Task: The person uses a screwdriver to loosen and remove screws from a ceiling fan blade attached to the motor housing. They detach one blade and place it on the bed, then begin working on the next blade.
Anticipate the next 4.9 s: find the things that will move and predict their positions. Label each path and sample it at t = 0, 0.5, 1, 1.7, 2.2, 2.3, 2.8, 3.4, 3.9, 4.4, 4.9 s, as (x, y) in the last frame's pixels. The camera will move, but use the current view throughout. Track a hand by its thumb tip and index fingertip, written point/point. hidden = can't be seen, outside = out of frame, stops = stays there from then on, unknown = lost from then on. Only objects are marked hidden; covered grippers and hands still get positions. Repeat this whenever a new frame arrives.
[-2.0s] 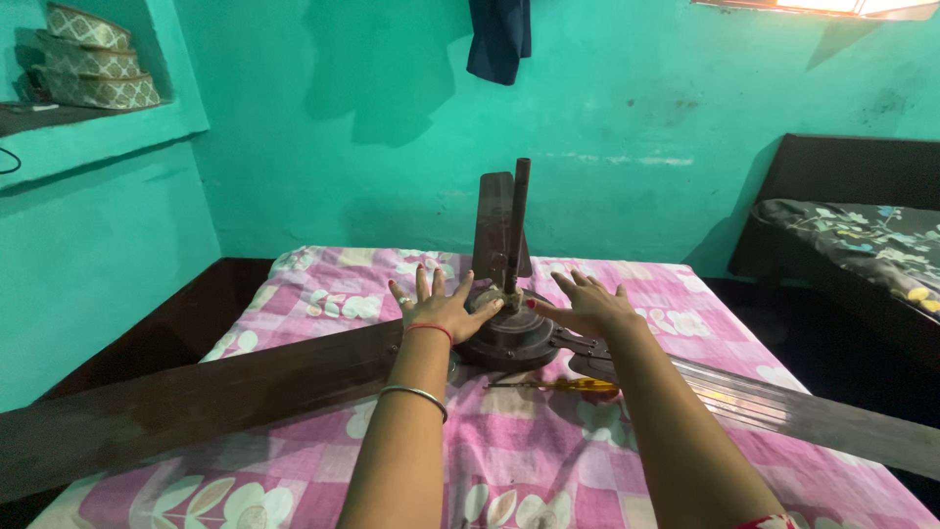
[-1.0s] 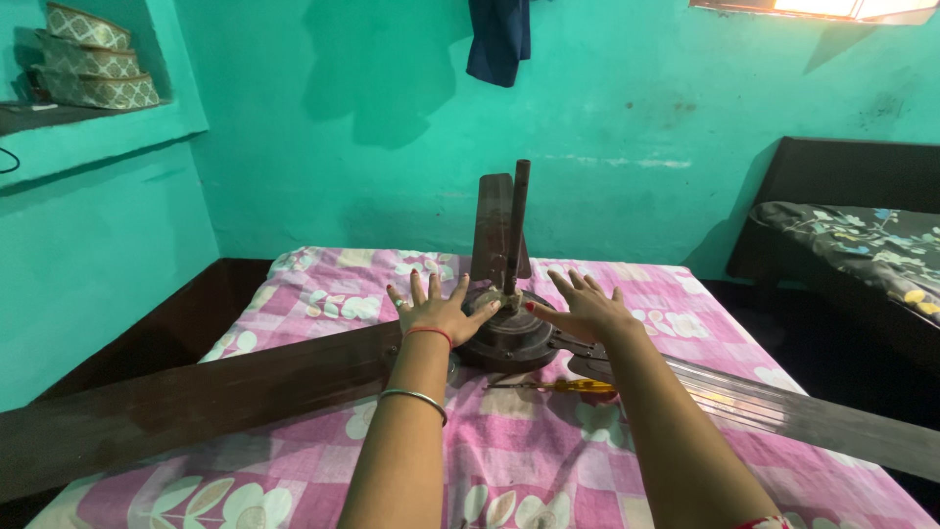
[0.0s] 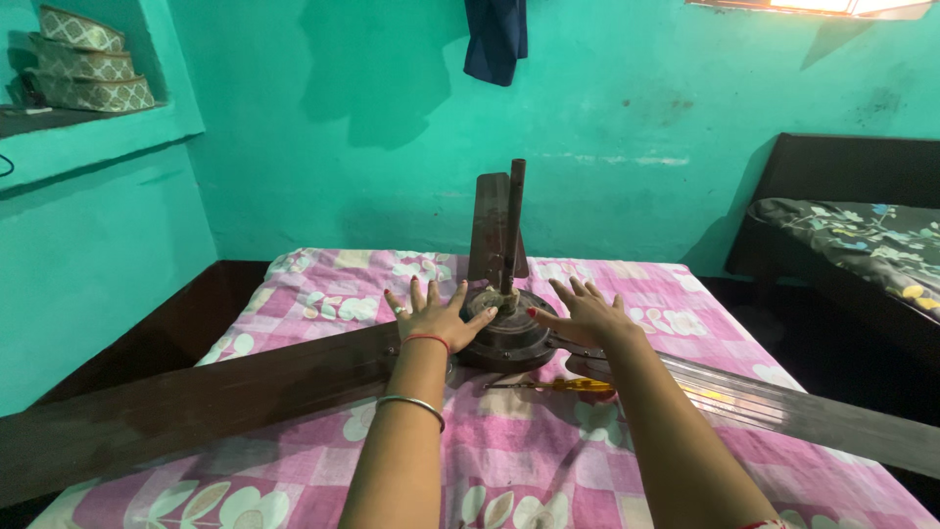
left hand: (495, 314)/(461, 280) (506, 316)/(474, 281) (558, 324)/(503, 281) (498, 322)/(452, 285) (407, 327)/(358, 293) (389, 329)/(340, 296) (393, 342)/(344, 314) (504, 365)/(462, 320) (497, 378)/(463, 323) (462, 297)/(440, 290) (385, 333)/(444, 304)
right hand: (532, 317)/(554, 279) (544, 322)/(565, 283) (622, 341)/(649, 308) (577, 342)/(601, 307) (468, 321)/(507, 258) (452, 315)/(494, 253) (461, 359)/(480, 293) (529, 377)/(566, 323) (525, 386)/(554, 323) (565, 302)/(562, 294) (640, 333)/(568, 304)

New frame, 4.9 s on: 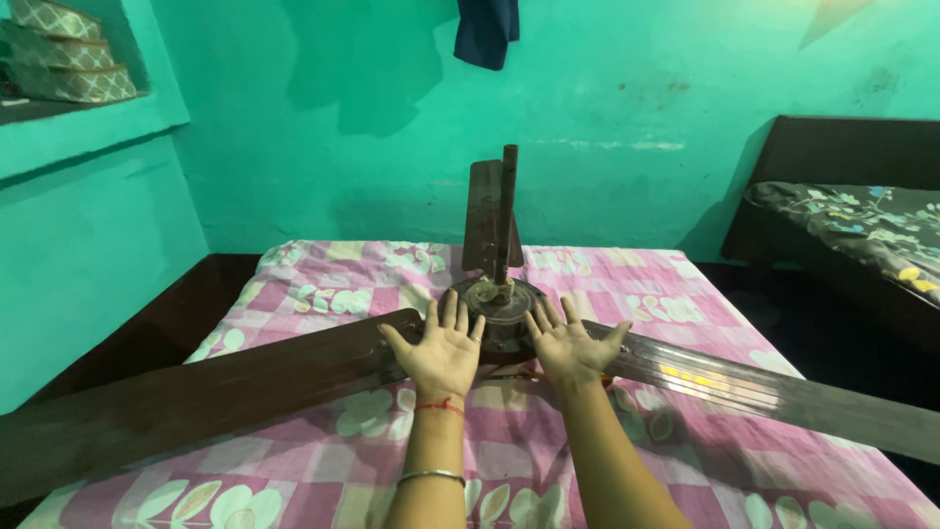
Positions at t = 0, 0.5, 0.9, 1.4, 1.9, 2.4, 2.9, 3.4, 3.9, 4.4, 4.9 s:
yellow-handled screwdriver: (532, 376) (532, 376) (532, 376) (532, 376) (532, 376) (537, 391) (505, 388) (496, 391) (485, 370) (480, 363) (487, 349)
left hand: (377, 328)/(437, 297) (368, 331)/(426, 309) (500, 332)/(455, 274) (497, 370)/(483, 365) (491, 392)/(489, 390) (486, 391)/(488, 388) (463, 381)/(466, 377) (483, 389)/(492, 370) (482, 376)/(501, 342) (494, 381)/(489, 356) (498, 394)/(512, 367)
right hand: (633, 323)/(561, 295) (634, 322)/(563, 302) (517, 352)/(545, 302) (510, 384)/(511, 352) (528, 389)/(523, 377) (521, 390)/(518, 376) (515, 389)/(519, 376) (525, 391)/(524, 370) (525, 384)/(528, 359) (519, 391)/(524, 374) (523, 397)/(524, 376)

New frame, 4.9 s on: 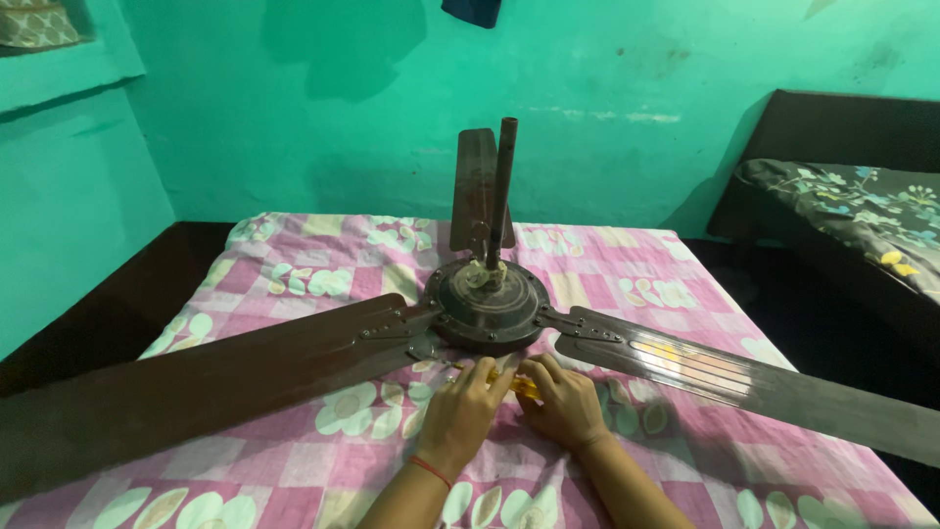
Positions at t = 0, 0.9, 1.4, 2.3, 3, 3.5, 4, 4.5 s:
yellow-handled screwdriver: (505, 379) (431, 175) (432, 166) (440, 166) (432, 170) (419, 167) (432, 175) (432, 177)
left hand: (493, 387)/(509, 359) (445, 172)/(432, 159) (442, 167)/(430, 150) (449, 171)/(423, 113) (439, 175)/(416, 117) (422, 178)/(394, 122) (436, 185)/(417, 128) (439, 182)/(420, 127)
right hand: (519, 390)/(521, 369) (494, 247)/(521, 213) (478, 239)/(465, 234) (539, 204)/(493, 219) (503, 216)/(486, 224) (500, 221)/(485, 224) stops

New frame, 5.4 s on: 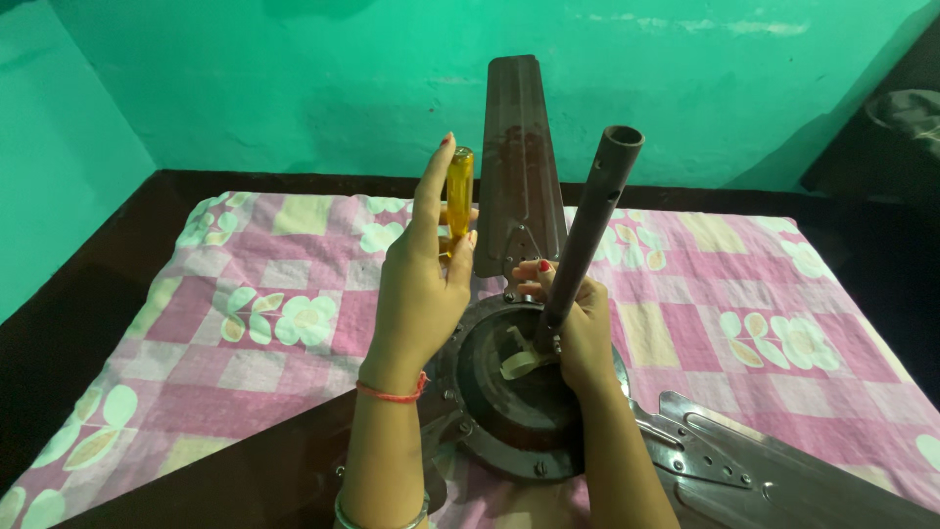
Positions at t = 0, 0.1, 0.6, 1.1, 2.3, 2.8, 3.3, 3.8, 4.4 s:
dark brown three-blade ceiling fan: (526, 385) (525, 382) (525, 386) (526, 380) (546, 392) (525, 376) (519, 373) stops
yellow-handled screwdriver: (457, 235) (462, 233) (472, 243) (480, 280) (608, 376) (697, 374) (698, 356) (682, 320) (686, 340)
left hand: (476, 233)/(446, 143) (478, 233)/(455, 149) (490, 240)/(481, 149) (504, 280)/(505, 170) (628, 386)/(636, 267) (718, 380)/(749, 286) (718, 349)/(742, 293) (697, 322)/(697, 235) (713, 336)/(718, 256)
right hand: (542, 266)/(522, 270) (545, 267)/(526, 271) (599, 263)/(575, 265) (623, 260)/(562, 264) (616, 419)/(613, 357) (612, 472)/(609, 377) (601, 476)/(637, 358) (609, 471)/(636, 364) (673, 528)/(640, 386)

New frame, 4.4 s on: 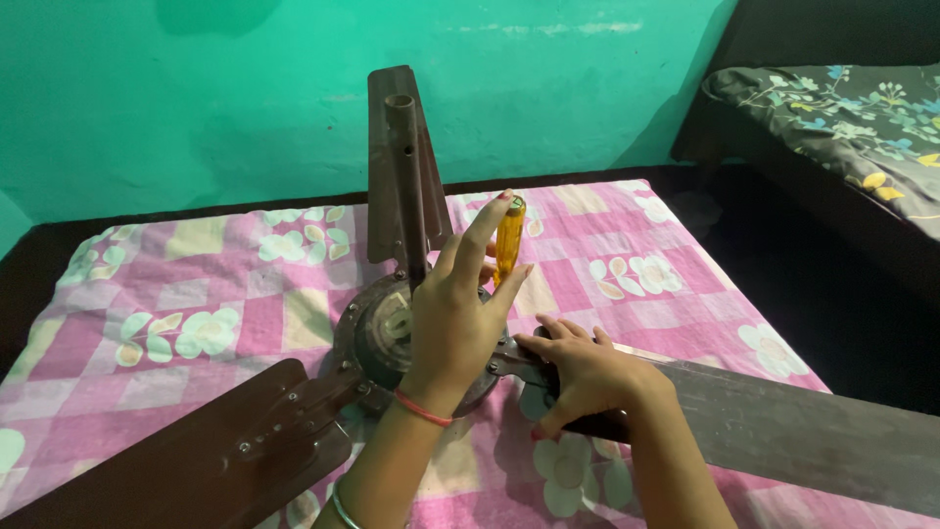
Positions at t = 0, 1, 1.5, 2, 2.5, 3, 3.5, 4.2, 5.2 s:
dark brown three-blade ceiling fan: (408, 341) (418, 337) (417, 326) (411, 333) (416, 338) (416, 345) (417, 331) (417, 313) (415, 330)
yellow-handled screwdriver: (504, 272) (492, 276) (495, 258) (474, 273) (442, 269) (374, 290) (381, 250) (364, 230) (374, 241)
left hand: (531, 267)/(505, 197) (510, 278)/(496, 251) (514, 250)/(500, 228) (495, 276)/(476, 239) (470, 272)/(442, 251) (424, 272)/(379, 282) (421, 227)/(401, 213) (410, 217)/(395, 205) (422, 235)/(406, 215)
right hand: (551, 445)/(520, 336) (539, 405)/(528, 334) (552, 355)/(552, 300) (549, 382)/(548, 308) (549, 327)/(566, 309) (474, 400)/(508, 413) (459, 382)/(512, 340) (435, 397)/(488, 332) (575, 338)/(568, 335)

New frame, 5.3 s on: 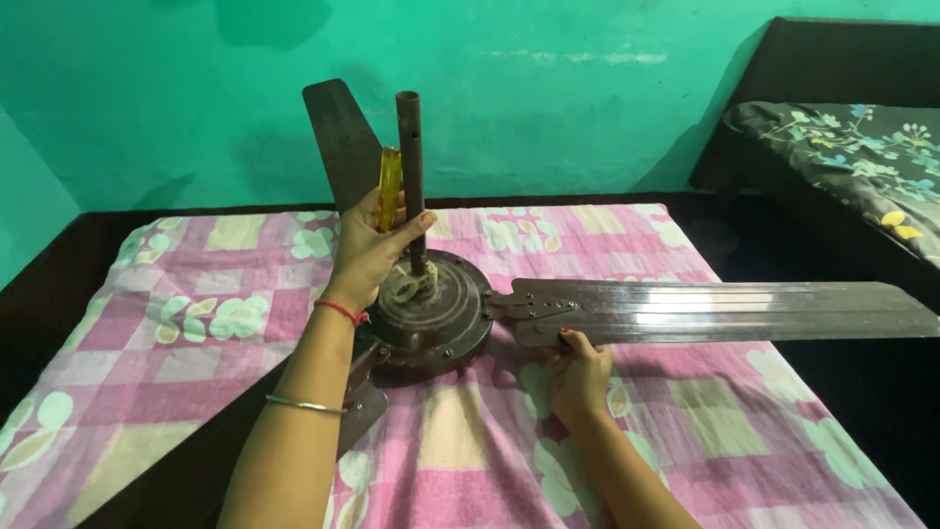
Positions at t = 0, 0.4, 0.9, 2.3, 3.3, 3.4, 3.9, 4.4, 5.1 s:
dark brown three-blade ceiling fan: (421, 310) (418, 310) (411, 311) stops
yellow-handled screwdriver: (388, 220) (382, 219) (394, 213) (479, 216) (487, 218) (489, 219) (494, 214) (500, 212) (492, 211)
left hand: (431, 216)/(417, 200) (424, 213)/(415, 197) (418, 217)/(399, 190) (494, 213)/(479, 143) (499, 220)/(477, 145) (504, 218)/(483, 145) (508, 204)/(497, 138) (520, 208)/(516, 140) (506, 206)/(502, 141)
right hand: (568, 330)/(566, 332) (566, 335)/(560, 329) (561, 324)/(546, 326) (568, 324)/(552, 320) (579, 325)/(560, 320) (587, 322)/(559, 318) (563, 352)/(564, 334) (559, 355)/(557, 340) (561, 347)/(562, 333)

